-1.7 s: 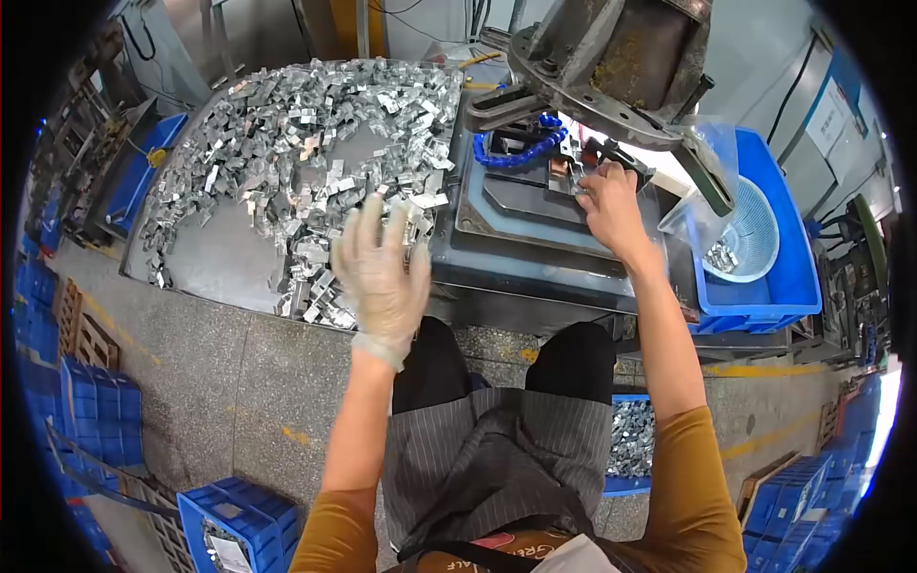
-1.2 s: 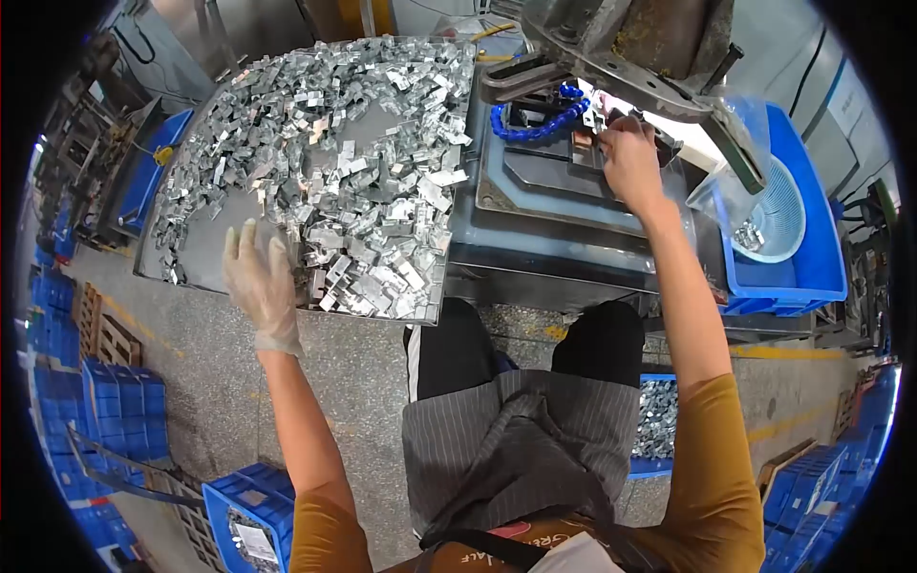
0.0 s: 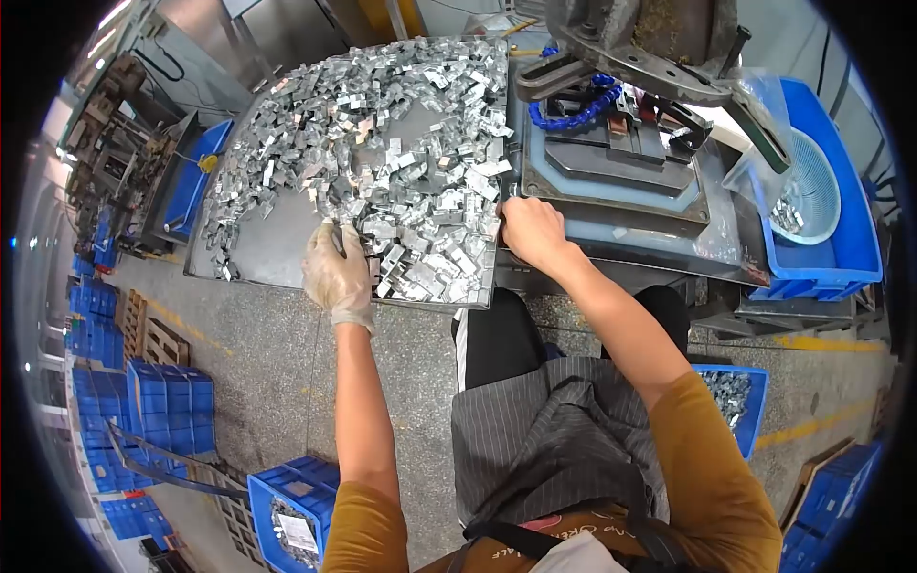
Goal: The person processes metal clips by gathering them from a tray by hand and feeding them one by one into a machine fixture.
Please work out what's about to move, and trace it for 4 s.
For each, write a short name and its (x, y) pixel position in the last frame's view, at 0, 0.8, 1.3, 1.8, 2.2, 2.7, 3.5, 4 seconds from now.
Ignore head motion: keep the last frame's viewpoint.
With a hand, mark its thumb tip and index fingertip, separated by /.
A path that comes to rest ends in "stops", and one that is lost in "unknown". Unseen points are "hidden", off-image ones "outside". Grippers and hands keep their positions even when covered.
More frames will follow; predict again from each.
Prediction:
small silver metal clip: hidden hidden (566, 217) (621, 195) (616, 240) (632, 200) (651, 140) (636, 146)
right hand: (510, 222)/(506, 219) (508, 220)/(504, 216) (578, 225)/(589, 223) (655, 144)/(653, 141) (628, 228)/(618, 217) (627, 243)/(626, 235) (656, 142)/(653, 145) (642, 159)/(648, 154)

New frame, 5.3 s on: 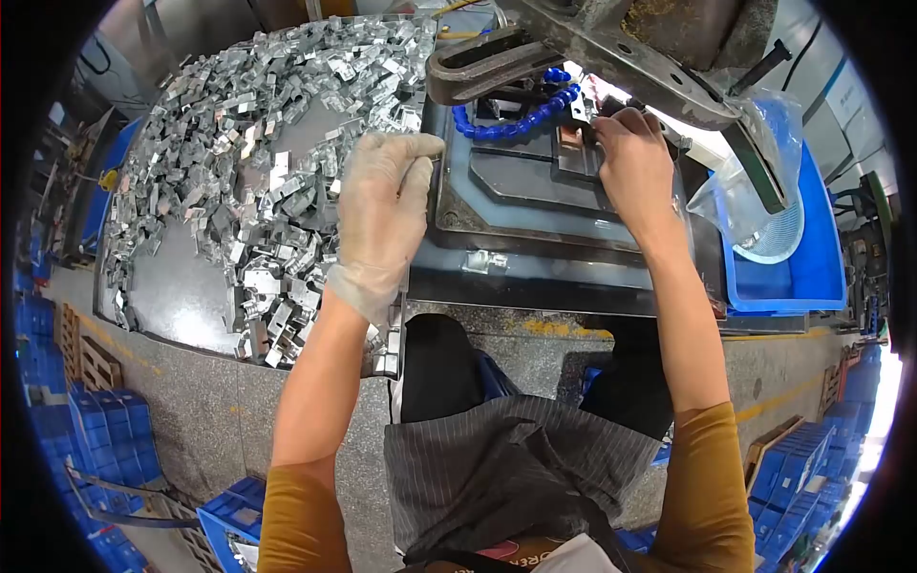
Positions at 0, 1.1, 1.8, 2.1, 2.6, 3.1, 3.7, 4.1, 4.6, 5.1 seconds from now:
small silver metal clip: (486, 262) (540, 225) (596, 164) (610, 161) (600, 159) (591, 136) hidden hidden hidden hidden
handful of silver metal clips: hidden hidden hidden hidden (380, 139) (381, 147) (301, 122) (499, 204) (530, 227) (527, 243)
small silver metal clip: hidden hidden hidden hidden hidden hidden hidden hidden (532, 209) (619, 159)
left hand: (422, 166)/(429, 148) (392, 178)/(368, 132) (415, 147)/(418, 131) (382, 140)/(383, 137) (392, 155)/(378, 121) (398, 156)/(383, 130) (322, 100)/(303, 92) (463, 168)/(473, 138) (508, 197)/(531, 164) (520, 200)/(558, 193)
right hand: (610, 141)/(601, 127) (569, 237)/(568, 224) (593, 174)/(606, 169) (609, 181)/(611, 175) (618, 179)/(612, 169) (613, 145)/(600, 133) (615, 216)/(611, 207) (524, 270)/(539, 216) (548, 281)/(527, 228) (607, 171)/(630, 163)

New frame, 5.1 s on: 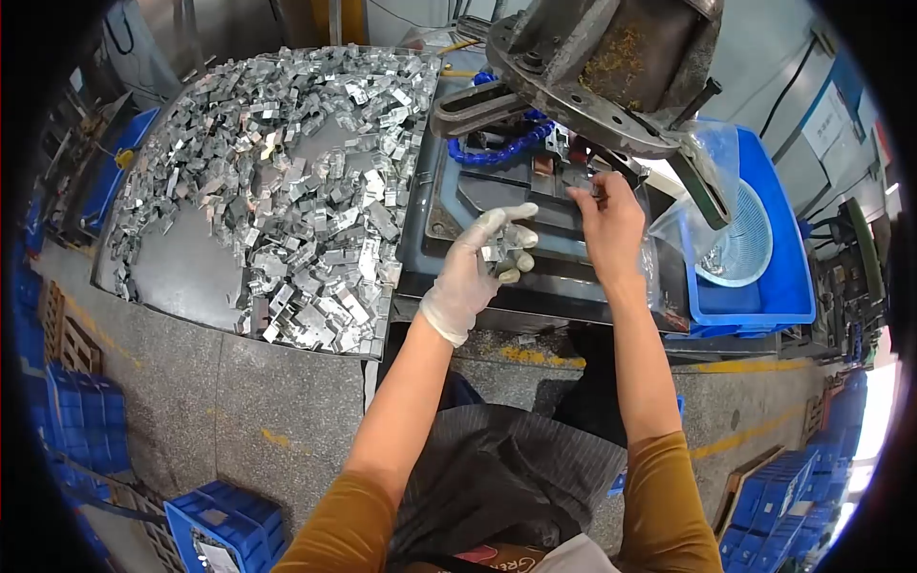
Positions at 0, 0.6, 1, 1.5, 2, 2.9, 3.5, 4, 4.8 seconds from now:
handful of silver metal clips: (500, 249) (503, 257) (505, 257) (510, 256) (513, 255) (510, 249) (515, 258) stops
small silver metal clip: (582, 183) (574, 185) (562, 179) (559, 162) hidden hidden hidden hidden hidden
small silver metal clip: hidden hidden hidden hidden hidden hidden (547, 243) (568, 192) (562, 163)
left hand: (495, 212)/(528, 210) (504, 216)/(537, 220) (505, 217)/(540, 221) (504, 217)/(540, 220) (505, 212)/(543, 212) (503, 217)/(530, 221) (511, 222)/(533, 226) (514, 225)/(543, 237) (513, 218)/(548, 233)
right hand: (571, 194)/(591, 187) (577, 212)/(575, 202) (576, 201)/(570, 189) (576, 173)/(566, 159) (567, 208)/(562, 194) (540, 282)/(540, 264) (564, 282)/(559, 269) (574, 209)/(576, 202) (576, 175)/(569, 163)

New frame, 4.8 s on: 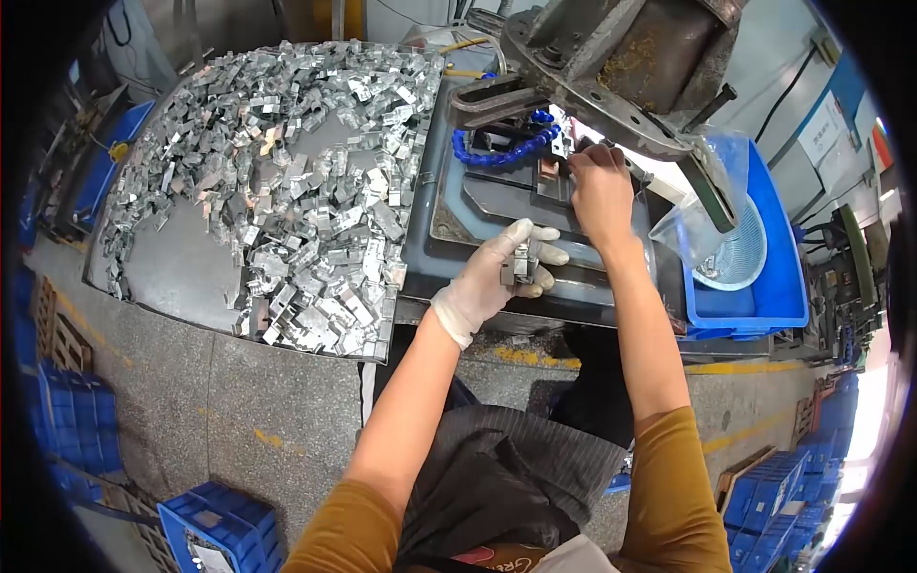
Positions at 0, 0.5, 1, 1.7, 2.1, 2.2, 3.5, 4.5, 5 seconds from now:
handful of silver metal clips: (520, 265) (518, 256) (520, 269) (526, 278) (520, 283) (519, 281) (522, 265) (534, 276) (535, 282)
small silver metal clip: hidden hidden hidden (571, 241) (581, 227) (585, 210) (570, 166) hidden hidden
left hand: (521, 220)/(554, 236) (496, 208)/(548, 237) (498, 207)/(548, 234) (537, 241)/(549, 240) (548, 245)/(563, 224) (544, 244)/(560, 226) (520, 215)/(561, 230) (516, 212)/(566, 235) (549, 243)/(570, 240)
right hand: (581, 178)/(575, 167) (551, 233)/(551, 218) (534, 253)/(546, 235) (562, 245)/(567, 225) (578, 239)/(583, 238) (580, 226)/(591, 219) (583, 174)/(581, 159) (533, 298)/(541, 284) (553, 296)/(566, 283)

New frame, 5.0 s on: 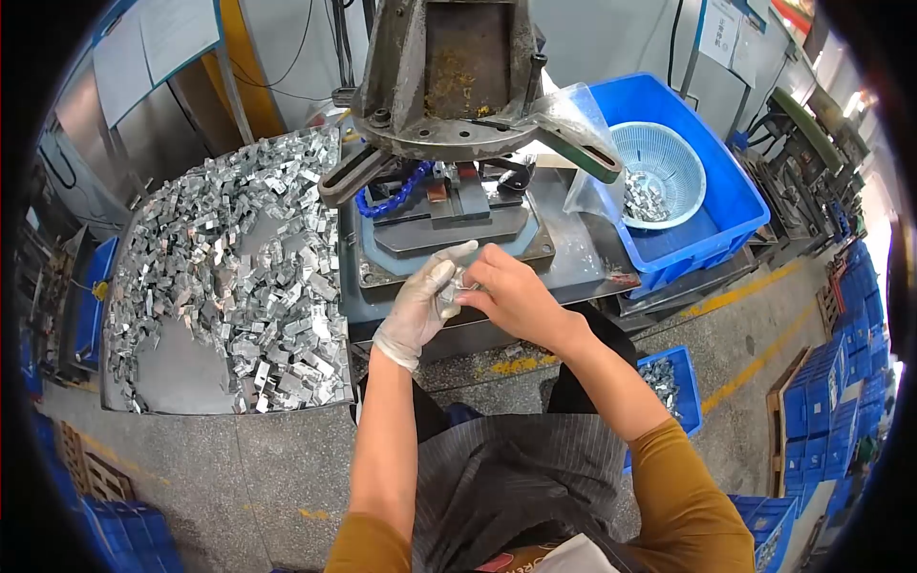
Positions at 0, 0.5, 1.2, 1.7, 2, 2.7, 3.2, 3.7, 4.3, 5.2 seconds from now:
small silver metal clip: (463, 282) (465, 213) (450, 187) (453, 178) hidden hidden hidden hidden hidden hidden
left hand: (444, 258)/(469, 247) (426, 247)/(466, 242) (423, 246)/(467, 243) (425, 247)/(467, 243) (423, 250)/(460, 246) (432, 248)/(473, 245) (428, 246)/(474, 245) (418, 243)/(465, 243) stops
right hand: (465, 300)/(471, 285) (475, 227)/(474, 221) (469, 203)/(461, 198) (463, 182)/(459, 176) (450, 277)/(450, 268) (458, 310)/(463, 297) (470, 305)/(466, 290) (478, 224)/(474, 214) (465, 211)/(459, 207) (479, 227)/(478, 201)

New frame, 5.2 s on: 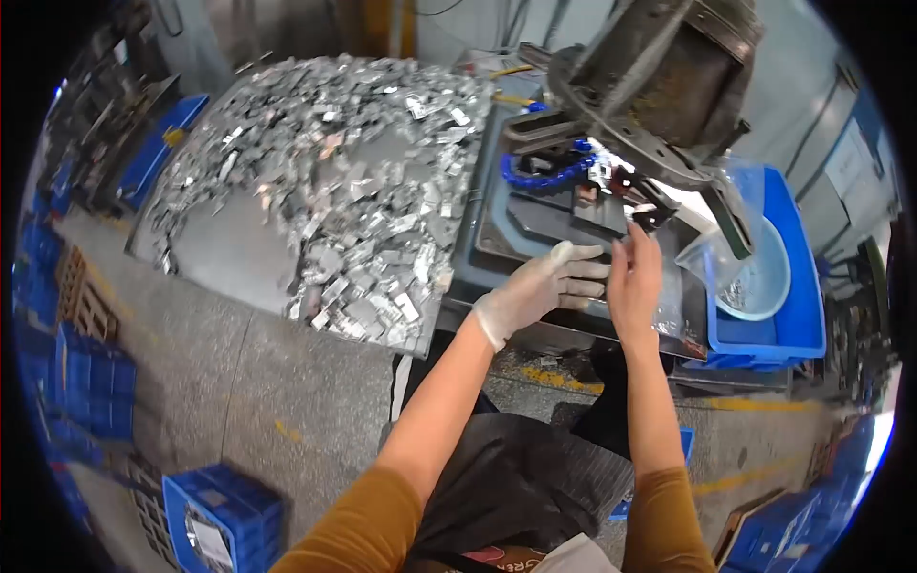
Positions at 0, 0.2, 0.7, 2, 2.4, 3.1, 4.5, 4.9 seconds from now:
small silver metal clip: hidden hidden hidden (604, 221) (605, 211) (602, 191) hidden hidden
handful of silver metal clips: hidden hidden hidden (397, 252) (398, 252) (390, 249) (516, 252) (537, 280)
small silver metal clip: hidden hidden hidden hidden hidden hidden (538, 282) (619, 221)
left hand: (564, 241)/(597, 252) (571, 275)/(580, 259) (431, 323)/(445, 240) (424, 292)/(434, 262) (418, 288)/(425, 260) (411, 280)/(418, 244) (498, 224)/(508, 219) (539, 260)/(542, 253)
right hand: (618, 245)/(628, 222) (613, 290)/(623, 271) (498, 316)/(494, 302) (611, 240)/(613, 234) (611, 229)/(610, 225) (611, 193)/(608, 187) (528, 299)/(538, 263) (607, 228)/(628, 225)

